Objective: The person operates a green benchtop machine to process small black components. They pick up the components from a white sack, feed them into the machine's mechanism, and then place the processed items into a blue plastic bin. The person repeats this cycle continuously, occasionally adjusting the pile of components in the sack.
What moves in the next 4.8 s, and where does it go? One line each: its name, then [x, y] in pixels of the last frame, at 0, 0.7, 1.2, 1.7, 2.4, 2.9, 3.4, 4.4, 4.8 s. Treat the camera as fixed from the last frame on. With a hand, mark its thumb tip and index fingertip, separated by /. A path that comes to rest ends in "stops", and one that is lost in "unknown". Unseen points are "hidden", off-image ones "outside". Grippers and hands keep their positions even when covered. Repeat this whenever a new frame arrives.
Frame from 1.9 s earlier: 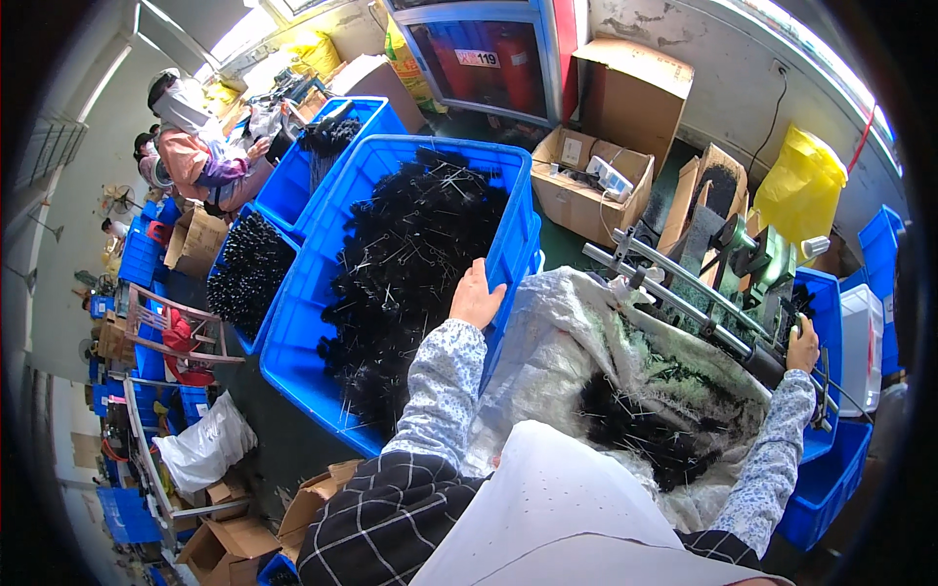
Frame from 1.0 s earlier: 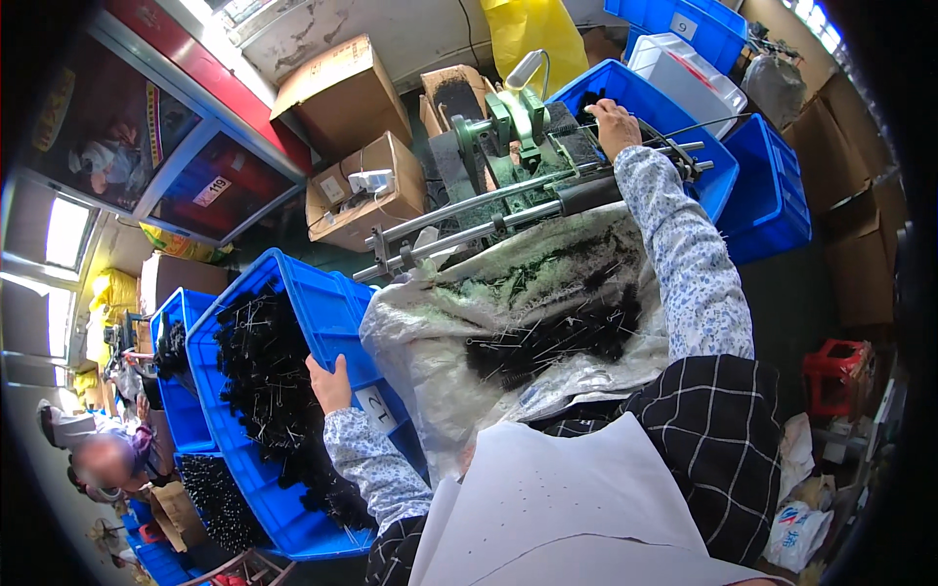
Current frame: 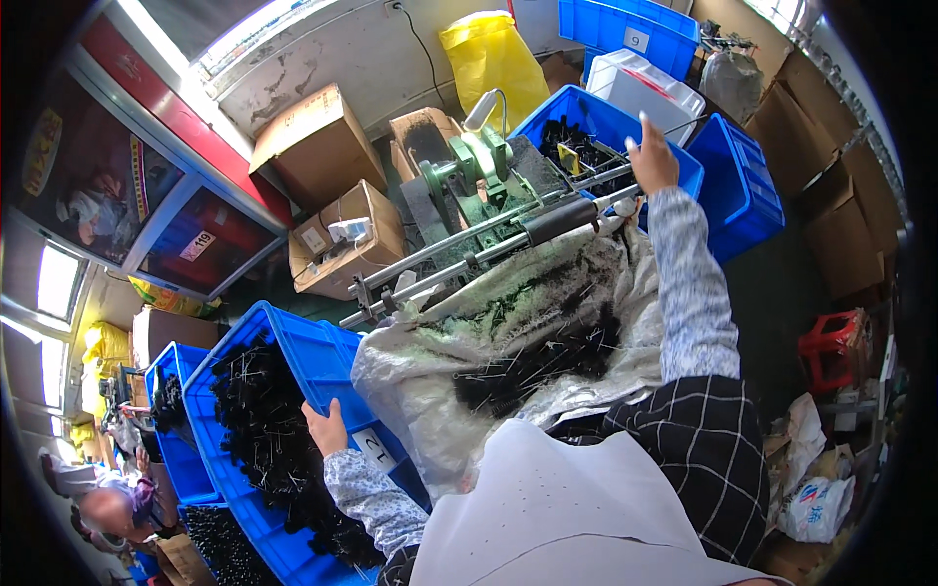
white woven sack: [513, 352] [513, 352] [513, 352] [513, 352] [513, 352] [513, 352] [513, 352] [539, 363] [543, 365]
left hand: [333, 401]/[310, 396] [343, 392]/[318, 390] [345, 395]/[317, 394] [342, 401]/[314, 402] [348, 413]/[319, 411] [346, 414]/[324, 407] [344, 409]/[314, 406] [496, 489]/[511, 458] [494, 514]/[524, 487]
right hand: [632, 140]/[645, 114] [663, 344]/[671, 332] [634, 346]/[641, 334] [620, 351]/[627, 339] [625, 348]/[632, 336] [632, 349]/[638, 336] [687, 356]/[692, 342] [668, 405]/[650, 394] [616, 333]/[587, 273]

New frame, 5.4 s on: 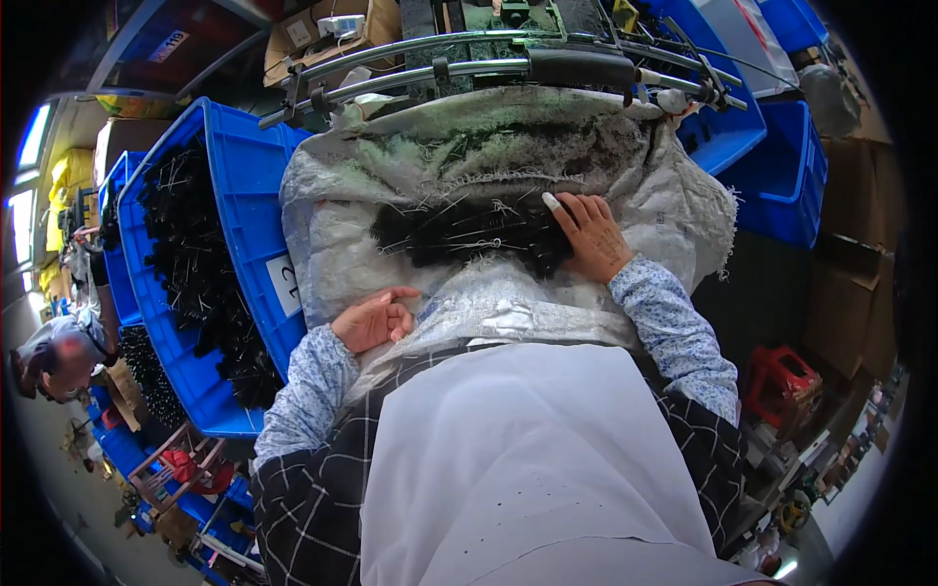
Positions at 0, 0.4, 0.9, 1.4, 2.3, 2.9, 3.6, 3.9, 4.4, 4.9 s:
white woven sack: [498, 227] [498, 227] [498, 227] [498, 227] [503, 211] [502, 213] [506, 216] [510, 215] [514, 213] [503, 188]
pile of black wire brushes: [473, 231] [468, 237] [476, 238] [505, 197] [520, 210] [519, 211] [519, 211] [519, 211] [519, 211] [513, 205]
left hand: [387, 294]/[416, 296] [402, 264]/[379, 235] [394, 261]/[401, 206] [474, 224]/[460, 158] [475, 251]/[433, 180] [397, 292]/[375, 247] [382, 293]/[388, 262] [385, 288]/[387, 260] [382, 269]/[385, 241] [524, 243]/[541, 214]
right hand: [563, 258]/[548, 197] [560, 245]/[542, 202] [549, 264]/[534, 215] [559, 222]/[550, 155] [578, 127]/[579, 98] [655, 215]/[666, 200] [632, 270]/[644, 251] [630, 265]/[643, 246] [630, 253]/[639, 230] [541, 241]/[548, 201]

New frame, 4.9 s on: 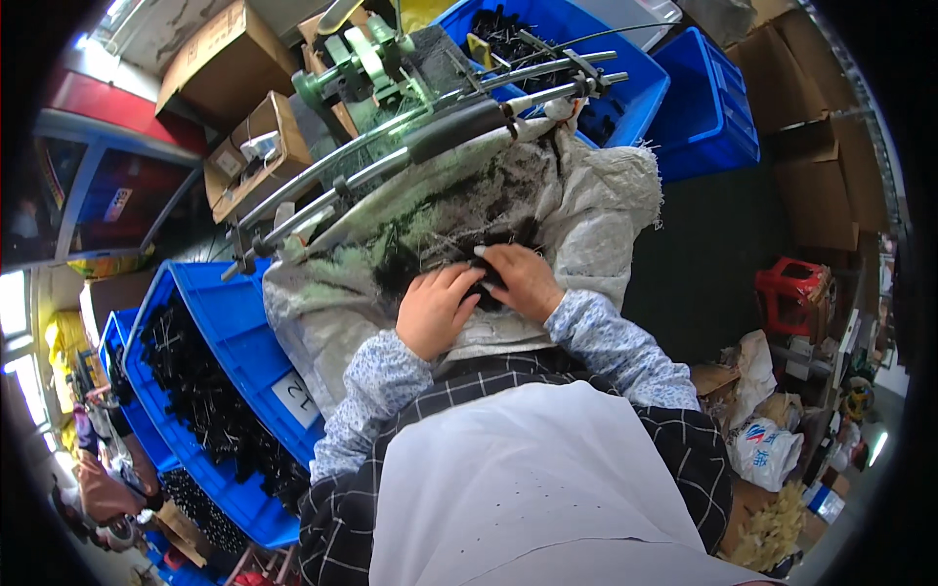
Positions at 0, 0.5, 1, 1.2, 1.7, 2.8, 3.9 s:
small black wire brush: hidden [538, 237] [425, 39] [417, 51] [413, 60] [430, 63] hidden
small black wire brush: hidden hidden hidden hidden [467, 242] [386, 223] [423, 61]
left hand: [473, 299]/[478, 269] [469, 431]/[511, 373] [502, 296]/[515, 262] [488, 285]/[499, 267] [453, 264]/[454, 237] [369, 251]/[371, 226] [406, 296]/[407, 267]
right hand: [493, 288]/[484, 251] [520, 250]/[520, 217] [443, 63]/[429, 55] [440, 61]/[425, 57] [436, 67]/[415, 60] [446, 70]/[447, 56] [448, 60]/[437, 54]

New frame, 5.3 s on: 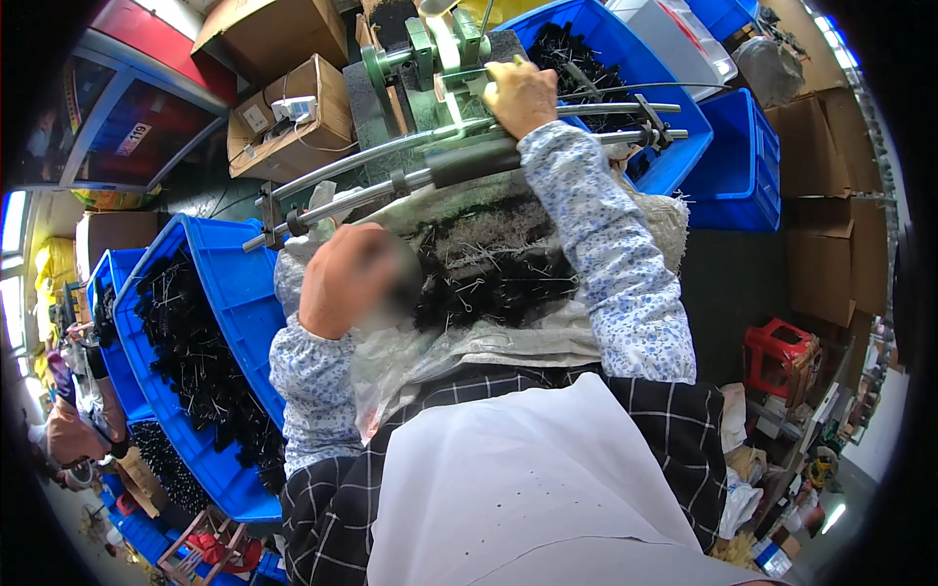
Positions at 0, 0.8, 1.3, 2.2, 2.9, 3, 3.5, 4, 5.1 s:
sliding machine carriage with black grip: [478, 161] [525, 148] [525, 148] [525, 151] [474, 161] [504, 156] [521, 152] [521, 152] [507, 154]
small black wire brush: [407, 272] [457, 190] [491, 68] [502, 66] [459, 75] [486, 71] hidden hidden hidden
small black wire brush: hidden hidden [430, 268] [422, 237] [418, 228] [411, 222] [445, 199] [495, 76] [490, 69]
left hand: [387, 256]/[381, 236] [443, 208]/[445, 181] [433, 275]/[429, 252] [412, 252]/[402, 231] [400, 242]/[397, 221] [389, 240]/[387, 218] [420, 218]/[420, 197] [402, 287]/[402, 238] [368, 327]/[378, 299]
right hand: [490, 86]/[491, 68] [484, 183]/[475, 162] [518, 72]/[506, 65] [524, 78]/[527, 56] [489, 86]/[494, 76] [511, 82]/[515, 71] [573, 52]/[578, 36] [513, 83]/[509, 76] [512, 85]/[515, 66]

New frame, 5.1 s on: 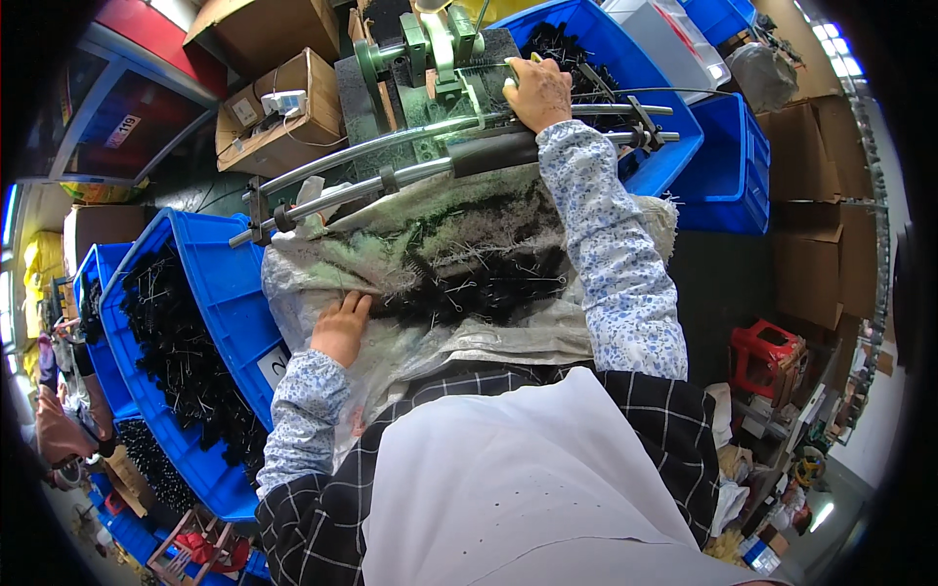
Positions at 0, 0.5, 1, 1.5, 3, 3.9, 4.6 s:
sliding machine carriage with black grip: [498, 152] [474, 156] [520, 148] [520, 148] [436, 168] [505, 149] [505, 149]
small black wire brush: [484, 67] [455, 71] hidden hidden hidden hidden hidden
small black wire brush: [378, 308] [361, 311] [410, 240] [434, 150] [436, 75] hidden hidden
small black wire brush: hidden hidden hidden hidden [417, 242] [475, 115] [484, 67]
left hand: [354, 323]/[364, 296] [358, 324]/[361, 297] [407, 257]/[409, 226] [411, 232]/[410, 191] [416, 252]/[409, 232] [438, 221]/[437, 207] [418, 306]/[415, 285]
right hand: [505, 84]/[509, 65] [490, 83]/[494, 72] [578, 48]/[573, 42] [460, 147]/[457, 141] [461, 85]/[465, 69] [508, 127]/[506, 115] [516, 71]/[500, 61]

